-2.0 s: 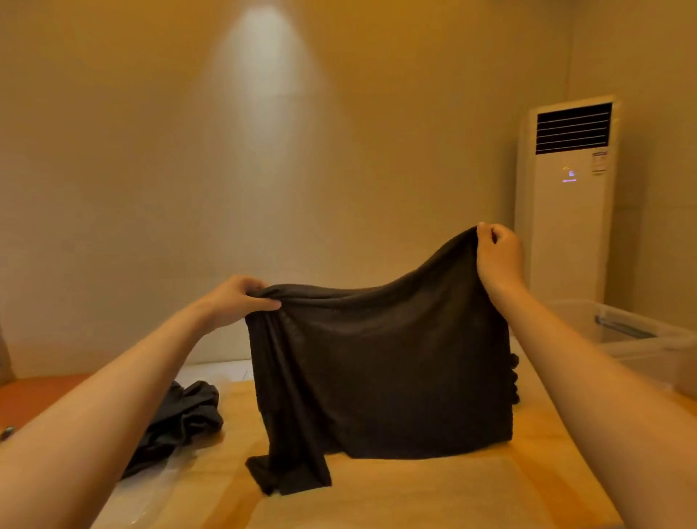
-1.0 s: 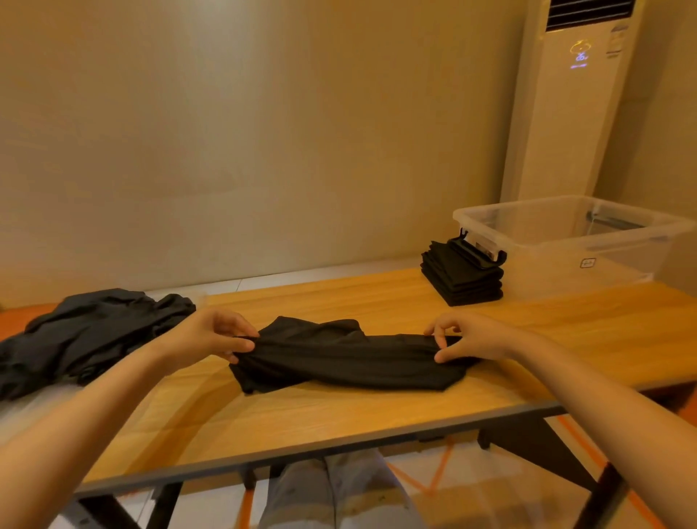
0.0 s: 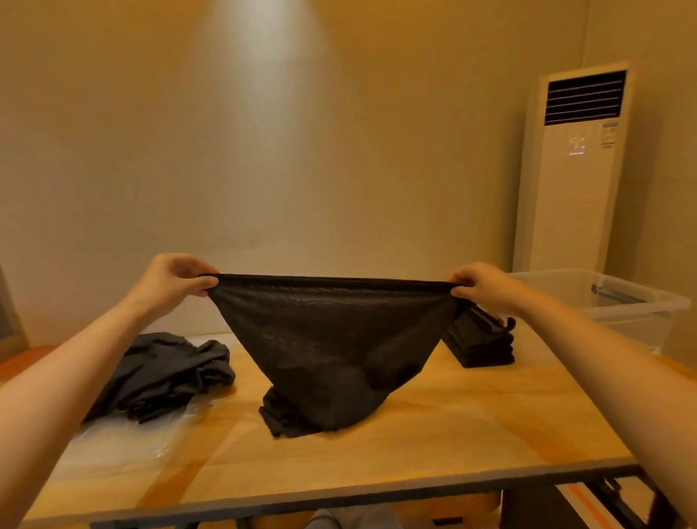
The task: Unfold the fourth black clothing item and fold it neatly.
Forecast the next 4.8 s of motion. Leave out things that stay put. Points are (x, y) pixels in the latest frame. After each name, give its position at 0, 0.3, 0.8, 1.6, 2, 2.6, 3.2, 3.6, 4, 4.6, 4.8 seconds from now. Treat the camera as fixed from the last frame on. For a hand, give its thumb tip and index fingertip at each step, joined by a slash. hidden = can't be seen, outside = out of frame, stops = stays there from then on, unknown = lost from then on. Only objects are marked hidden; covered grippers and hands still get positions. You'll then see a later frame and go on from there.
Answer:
black sleeveless shirt: (332, 344) (319, 318) (321, 312) (322, 215) (320, 305) (329, 441) (338, 428) (336, 397) (329, 366) (324, 401) (321, 402)
left hand: (215, 280)/(220, 275) (200, 233)/(200, 229) (230, 241)/(232, 241) (212, 117)/(214, 116) (201, 259)/(206, 267) (171, 421)/(176, 418) (232, 355)/(234, 350) (304, 314)/(302, 308) (350, 412)/(341, 391) (286, 408)/(288, 401) (282, 406)/(284, 399)
right hand: (450, 290)/(445, 294) (435, 228)/(433, 235) (400, 231)/(405, 238) (426, 125)/(422, 132) (428, 238)/(422, 239) (480, 357)/(470, 373) (426, 322)/(425, 335) (405, 365)/(398, 372) (335, 381)/(327, 394) (321, 348)/(321, 341) (318, 347)/(320, 346)

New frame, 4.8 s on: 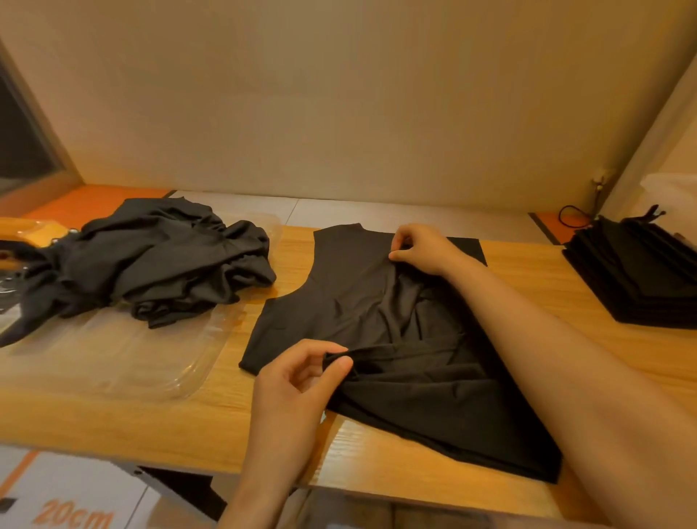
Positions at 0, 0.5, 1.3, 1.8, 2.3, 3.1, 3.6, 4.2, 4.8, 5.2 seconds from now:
black sleeveless shirt: (397, 344) (400, 343) (394, 285) (428, 353) (454, 419) (427, 270) outside (469, 148) (510, 445) outside
left hand: (349, 361)/(354, 355) (350, 364)/(355, 358) (182, 225)/(181, 218) (244, 379)/(261, 367) (201, 393)/(214, 397) (269, 174)/(283, 172) outside (188, 97)/(202, 80) (154, 401)/(170, 408) (93, 477)/(121, 476)
right hand: (391, 254)/(393, 253) (380, 267)/(384, 265) (594, 223)/(603, 219) (565, 444)/(545, 381) outside (602, 182)/(589, 194) outside outside outside outside

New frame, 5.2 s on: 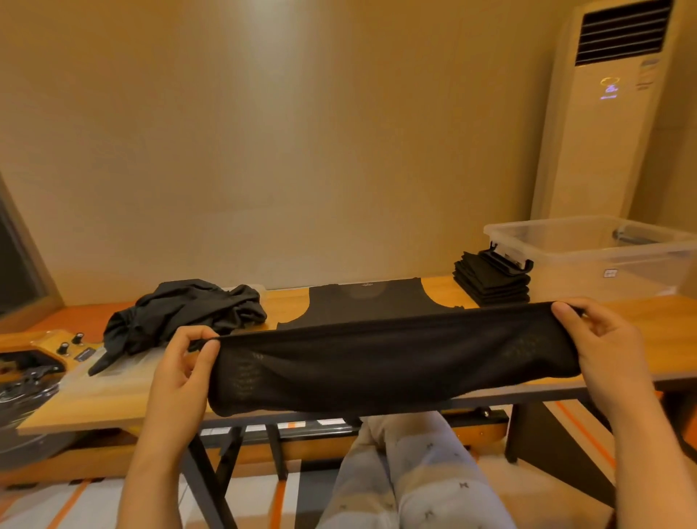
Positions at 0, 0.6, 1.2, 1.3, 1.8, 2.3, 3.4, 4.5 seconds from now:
black sleeveless shirt: (381, 351) (394, 359) (382, 325) (381, 310) (371, 325) (369, 315) (373, 321) (364, 252)
left hand: (213, 339)/(224, 336) (233, 322)/(243, 322) (257, 267)/(260, 264) (263, 248)/(265, 247) (291, 283)/(290, 283) (284, 274)/(282, 276) (311, 401)/(308, 364) (236, 211)/(242, 209)
right hand: (555, 299)/(547, 298) (561, 292)/(551, 292) (492, 234)/(487, 239) (474, 219)/(472, 230) (430, 269)/(435, 274) (425, 250)/(430, 257) (444, 366)/(440, 332) (473, 190)/(463, 191)

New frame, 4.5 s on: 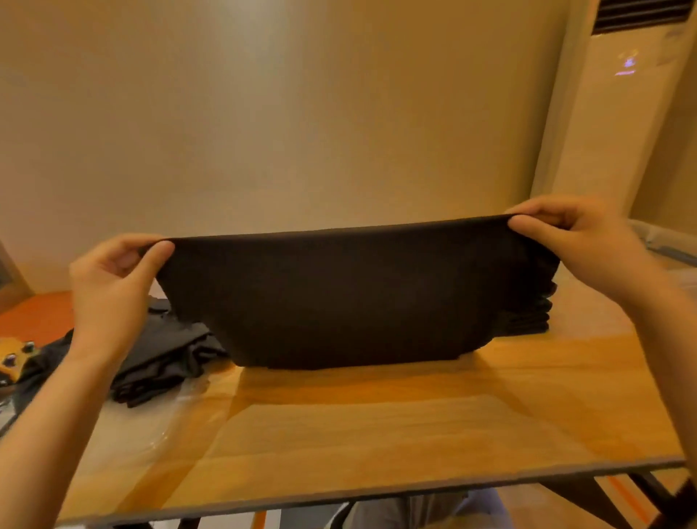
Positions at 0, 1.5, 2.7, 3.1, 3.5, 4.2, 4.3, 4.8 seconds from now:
black sleeveless shirt: (354, 294) (357, 388) (357, 386) (362, 393) (362, 386) stops
left hand: (170, 240)/(177, 240) (350, 367)/(329, 333) (352, 413)/(336, 366) (344, 382)/(333, 339) (335, 344)/(326, 319) (317, 394)/(313, 357) (303, 396)/(301, 360) (308, 443)/(302, 384)
right hand: (508, 217)/(494, 218) (416, 370)/(403, 342) (393, 383)/(386, 348) (395, 371)/(394, 335) (386, 332)/(389, 315) (403, 381)/(398, 350) (429, 381)/(423, 350) (431, 428)/(418, 376)

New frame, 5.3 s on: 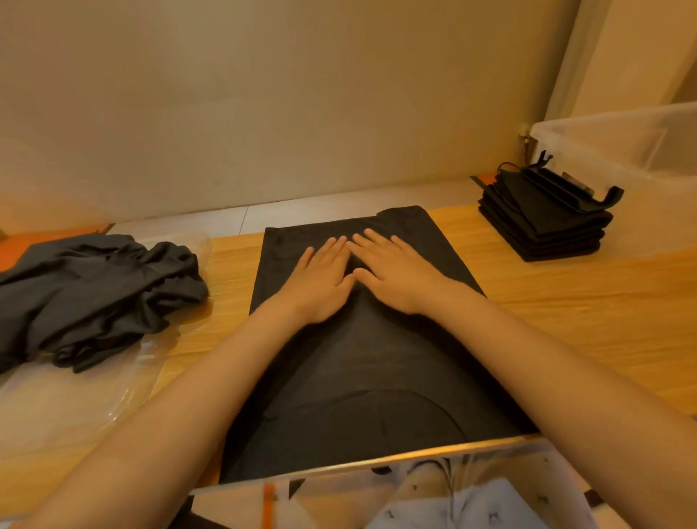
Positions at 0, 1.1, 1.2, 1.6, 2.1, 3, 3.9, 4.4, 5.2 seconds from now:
black sleeveless shirt: (365, 338) (365, 338) (365, 338) (365, 338) (365, 338) (365, 338) (365, 338) (367, 337) (360, 291)
left hand: (354, 271)/(349, 237) (318, 269)/(306, 241) (320, 254)/(308, 228) (307, 240)/(292, 220) (303, 229)/(286, 210) (296, 493)/(301, 386) (236, 486)/(281, 411) (221, 451)/(259, 453) (265, 249)/(258, 266)
right hand: (354, 267)/(349, 236) (400, 257)/(401, 230) (392, 246)/(395, 220) (380, 228)/(387, 207) (381, 218)/(385, 198) (442, 463)/(414, 358) (525, 458)/(474, 390) (552, 401)/(515, 389) (420, 222)/(424, 222)

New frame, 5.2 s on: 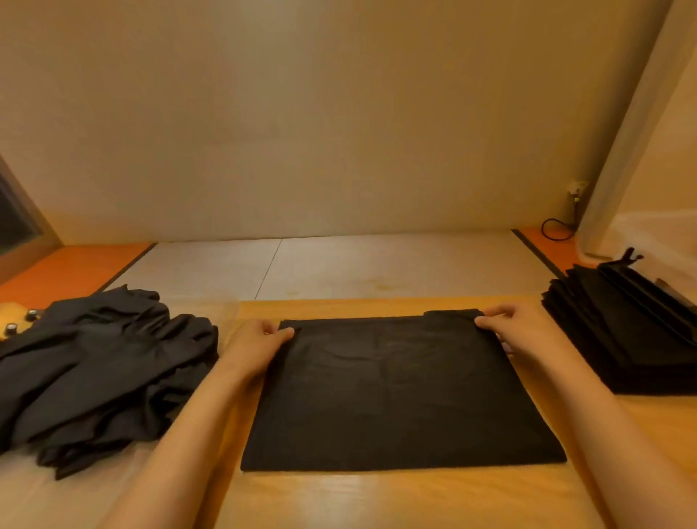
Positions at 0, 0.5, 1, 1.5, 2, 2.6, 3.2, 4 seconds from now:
black sleeveless shirt: (394, 390) (395, 390) (388, 389) (388, 389) (388, 389) (383, 385) (425, 491) (420, 474)
left hand: (292, 328)/(281, 348) (288, 322)/(283, 325) (281, 314)/(273, 306) (372, 361)/(368, 323) (326, 340)/(318, 309) (355, 449)/(344, 371) (388, 497)/(353, 415) outside/(396, 444)
right hand: (472, 317)/(476, 315) (484, 318)/(483, 308) (464, 318)/(458, 308) (377, 359)/(370, 325) (448, 326)/(447, 299) (430, 390)/(418, 348) (460, 518)/(437, 441) outside/(419, 455)

